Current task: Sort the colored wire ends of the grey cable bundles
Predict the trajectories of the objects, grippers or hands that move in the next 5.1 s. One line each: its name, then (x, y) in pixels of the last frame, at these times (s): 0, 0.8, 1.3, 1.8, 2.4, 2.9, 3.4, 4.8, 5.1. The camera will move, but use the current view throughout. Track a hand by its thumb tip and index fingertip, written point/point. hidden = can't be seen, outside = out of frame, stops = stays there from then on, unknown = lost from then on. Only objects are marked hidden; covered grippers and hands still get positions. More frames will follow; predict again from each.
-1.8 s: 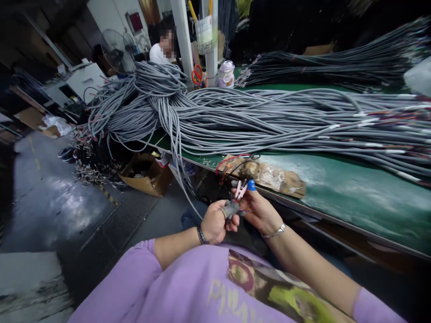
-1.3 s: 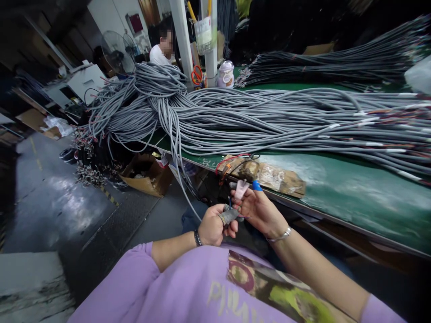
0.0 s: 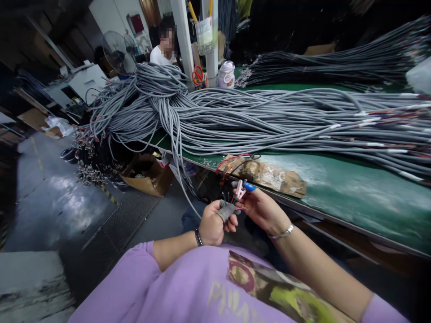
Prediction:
left hand: (234, 204)/(232, 212) (237, 203)/(234, 212) (238, 214)/(233, 221) (245, 220)/(237, 227) (241, 203)/(238, 210) (240, 206)/(237, 216) (256, 231)/(245, 237) (227, 205)/(225, 211) (234, 211)/(228, 216)
right hand: (243, 182)/(237, 187) (250, 181)/(237, 188) (239, 207)/(241, 211) (240, 208)/(239, 212) (248, 180)/(237, 191) (254, 183)/(237, 194) (239, 208)/(241, 212) (229, 204)/(231, 208) (223, 206)/(231, 208)

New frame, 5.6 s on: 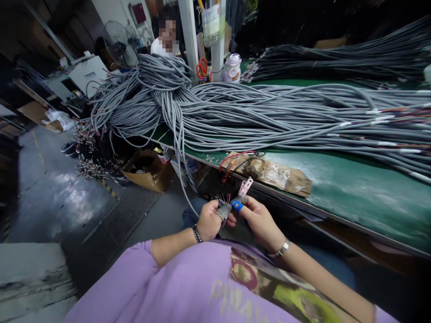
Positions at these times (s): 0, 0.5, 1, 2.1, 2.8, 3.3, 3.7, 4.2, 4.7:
left hand: (232, 204)/(230, 211) (235, 204)/(231, 211) (238, 203)/(236, 210) (245, 203)/(241, 209) (243, 203)/(239, 210) (244, 201)/(240, 209) (241, 203)/(239, 210) (244, 200)/(241, 208) (237, 203)/(236, 210)
right hand: (233, 201)/(237, 207) (232, 200)/(236, 206) (257, 183)/(241, 192) (250, 177)/(240, 185) (253, 179)/(242, 186) (254, 178)/(243, 185) (251, 179)/(242, 184) stops

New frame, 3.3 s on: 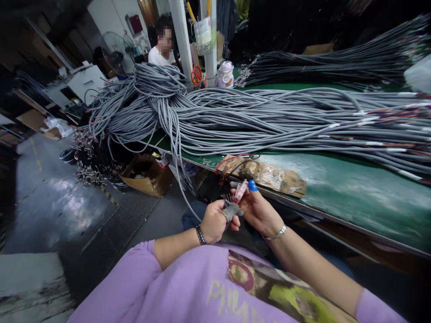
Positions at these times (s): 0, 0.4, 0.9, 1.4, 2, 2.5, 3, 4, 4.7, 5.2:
left hand: (240, 204)/(237, 211) (237, 206)/(236, 213) (240, 203)/(238, 211) (234, 206)/(233, 213) (236, 201)/(235, 209) (231, 207)/(228, 214) (240, 217)/(236, 223) (242, 205)/(239, 211) (241, 209)/(238, 216) (240, 205)/(238, 210)
right hand: (250, 181)/(239, 188) (246, 182)/(239, 187) (245, 182)/(238, 186) (246, 181)/(238, 188) (246, 179)/(238, 187) (238, 208)/(236, 210) (236, 210)/(233, 210) (250, 183)/(239, 194) (253, 180)/(238, 190) (247, 184)/(242, 194)

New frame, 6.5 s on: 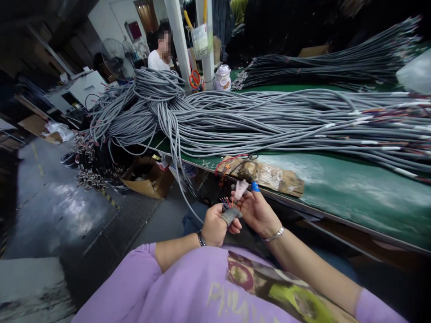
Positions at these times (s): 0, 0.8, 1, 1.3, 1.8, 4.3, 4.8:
bunch of grey cables with colored wire ends: hidden hidden hidden hidden (253, 145) (214, 174) (240, 194)
left hand: (238, 207)/(236, 213) (239, 214)/(237, 217) (245, 231)/(241, 210) (235, 215)/(236, 207) (263, 158)/(263, 146) (211, 185)/(211, 177) (236, 200)/(238, 189)
right hand: (251, 182)/(238, 189) (249, 201)/(242, 205) (250, 207)/(246, 205) (286, 207)/(277, 209) (339, 180)/(326, 179) (331, 188)/(330, 183) unknown

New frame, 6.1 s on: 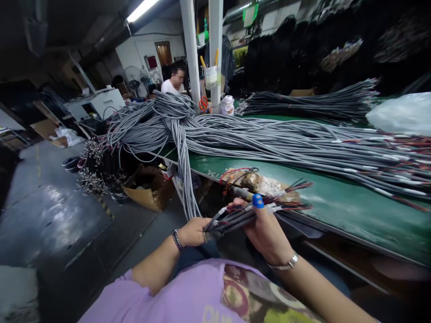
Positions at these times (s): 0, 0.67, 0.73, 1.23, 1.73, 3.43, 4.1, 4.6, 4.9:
bunch of grey cables with colored wire ends: (217, 225) (215, 224) (215, 225) (215, 223) (205, 225) (232, 228) (211, 210) stops
left hand: (221, 238)/(221, 234) (213, 235)/(214, 230) (211, 232)/(212, 230) (214, 228)/(211, 230) (209, 237)/(209, 241) (244, 242)/(235, 247) (218, 214)/(225, 226) stops
right hand: (256, 194)/(237, 201) (284, 194)/(258, 198) (286, 194)/(260, 198) (288, 198)/(266, 203) (239, 220)/(237, 222) (243, 220)/(239, 226) unknown

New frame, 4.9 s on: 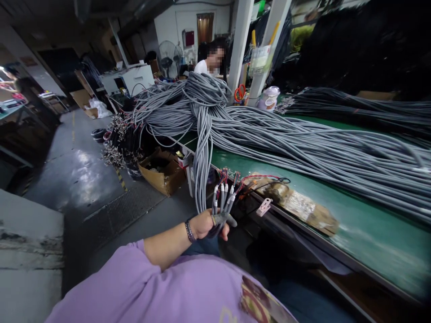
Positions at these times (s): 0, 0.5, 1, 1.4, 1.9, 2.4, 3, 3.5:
bunch of grey cables with colored wire ends: (222, 209) (224, 227) (230, 223) (209, 206) (228, 223) (232, 224) (236, 227) (224, 217)
left hand: (228, 214)/(234, 227) (235, 254)/(232, 249) (248, 245)/(244, 238) (223, 210)/(230, 215) (250, 235)/(235, 233) (253, 236)/(241, 239) (259, 247)/(248, 249) (244, 221)/(239, 227)

